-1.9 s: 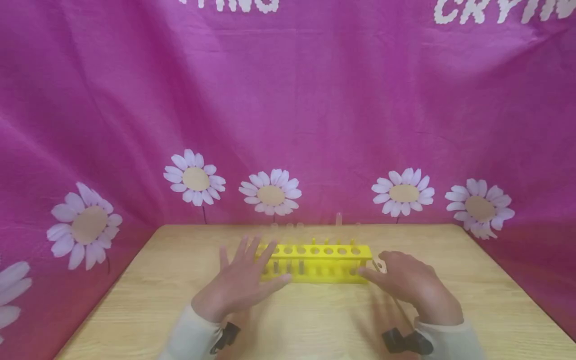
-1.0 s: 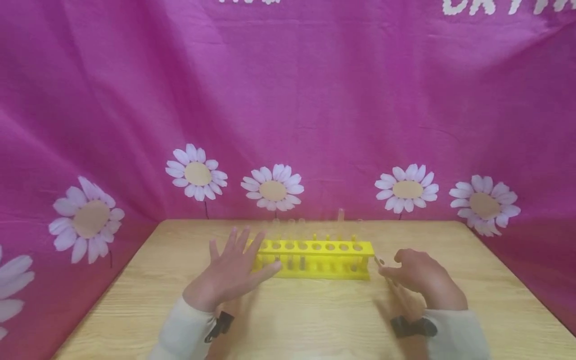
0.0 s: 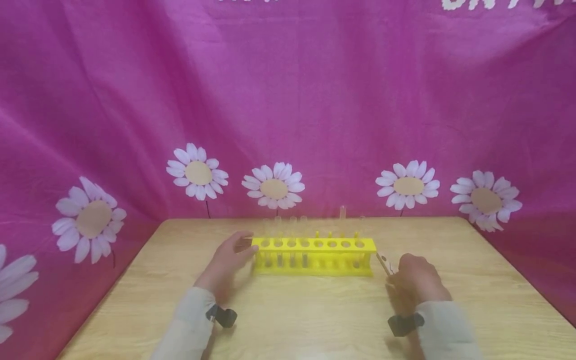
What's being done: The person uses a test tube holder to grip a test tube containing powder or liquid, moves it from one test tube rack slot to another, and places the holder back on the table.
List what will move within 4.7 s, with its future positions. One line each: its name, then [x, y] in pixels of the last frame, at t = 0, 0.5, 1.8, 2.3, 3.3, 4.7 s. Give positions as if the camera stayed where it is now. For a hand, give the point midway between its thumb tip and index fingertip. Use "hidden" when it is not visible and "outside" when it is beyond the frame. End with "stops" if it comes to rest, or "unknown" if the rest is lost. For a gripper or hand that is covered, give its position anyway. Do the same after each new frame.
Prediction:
wooden test tube holder: [391, 271] [390, 270] [390, 269] [389, 269] [394, 250] [362, 211]
right hand: [395, 278] [396, 277] [397, 277] [398, 277] [401, 262] [368, 219]

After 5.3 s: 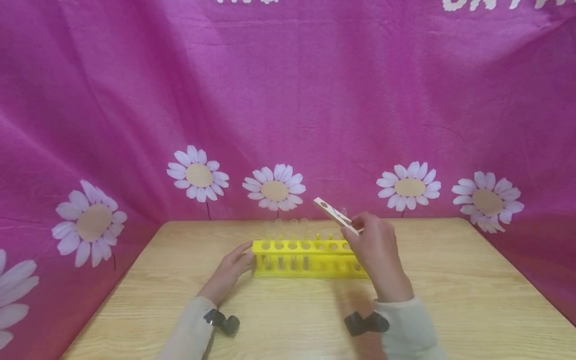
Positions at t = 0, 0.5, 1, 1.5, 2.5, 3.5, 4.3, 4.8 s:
wooden test tube holder: [339, 217] [328, 223] [324, 226] [324, 229] [320, 230] [317, 231] [318, 234] [319, 240]
right hand: [347, 226] [335, 234] [333, 235] [332, 237] [329, 240] [326, 241] [327, 244] [330, 248]

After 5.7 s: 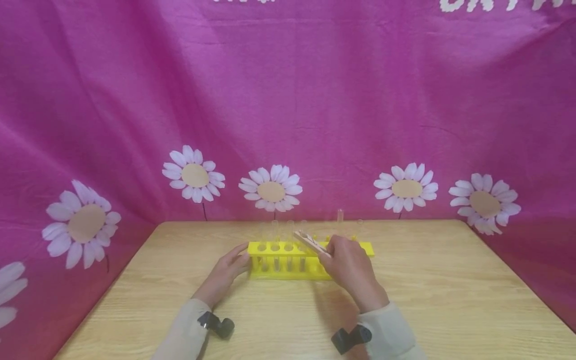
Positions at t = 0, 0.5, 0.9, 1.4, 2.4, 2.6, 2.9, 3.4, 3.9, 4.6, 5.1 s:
wooden test tube holder: [316, 245] [315, 244] [316, 239] [320, 235] [334, 227] [337, 228] [336, 231] [336, 236] [331, 242] stops
glass test tube with dark powder: [302, 246] [302, 244] [304, 239] [306, 234] [317, 225] [321, 225] [321, 228] [320, 235] [317, 242] [317, 247] [317, 247]
right hand: [327, 253] [327, 252] [328, 248] [330, 245] [344, 239] [347, 240] [346, 243] [345, 246] [342, 249] stops

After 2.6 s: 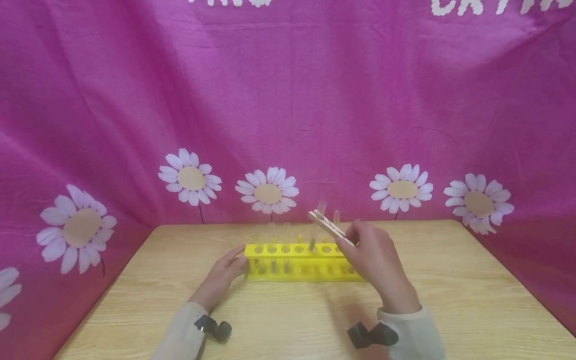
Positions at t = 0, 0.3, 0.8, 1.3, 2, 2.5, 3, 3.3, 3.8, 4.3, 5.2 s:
wooden test tube holder: [333, 229] [333, 232] [332, 237] [327, 243] [326, 247] [327, 246] [327, 246] [326, 242] [327, 236] [327, 232] [334, 224]
glass test tube with dark powder: [317, 226] [317, 229] [316, 236] [314, 243] [314, 249] stops
right hand: [343, 241] [343, 244] [341, 247] [339, 250] [337, 254] [337, 253] [337, 253] [337, 249] [336, 245] [336, 241] [343, 234]

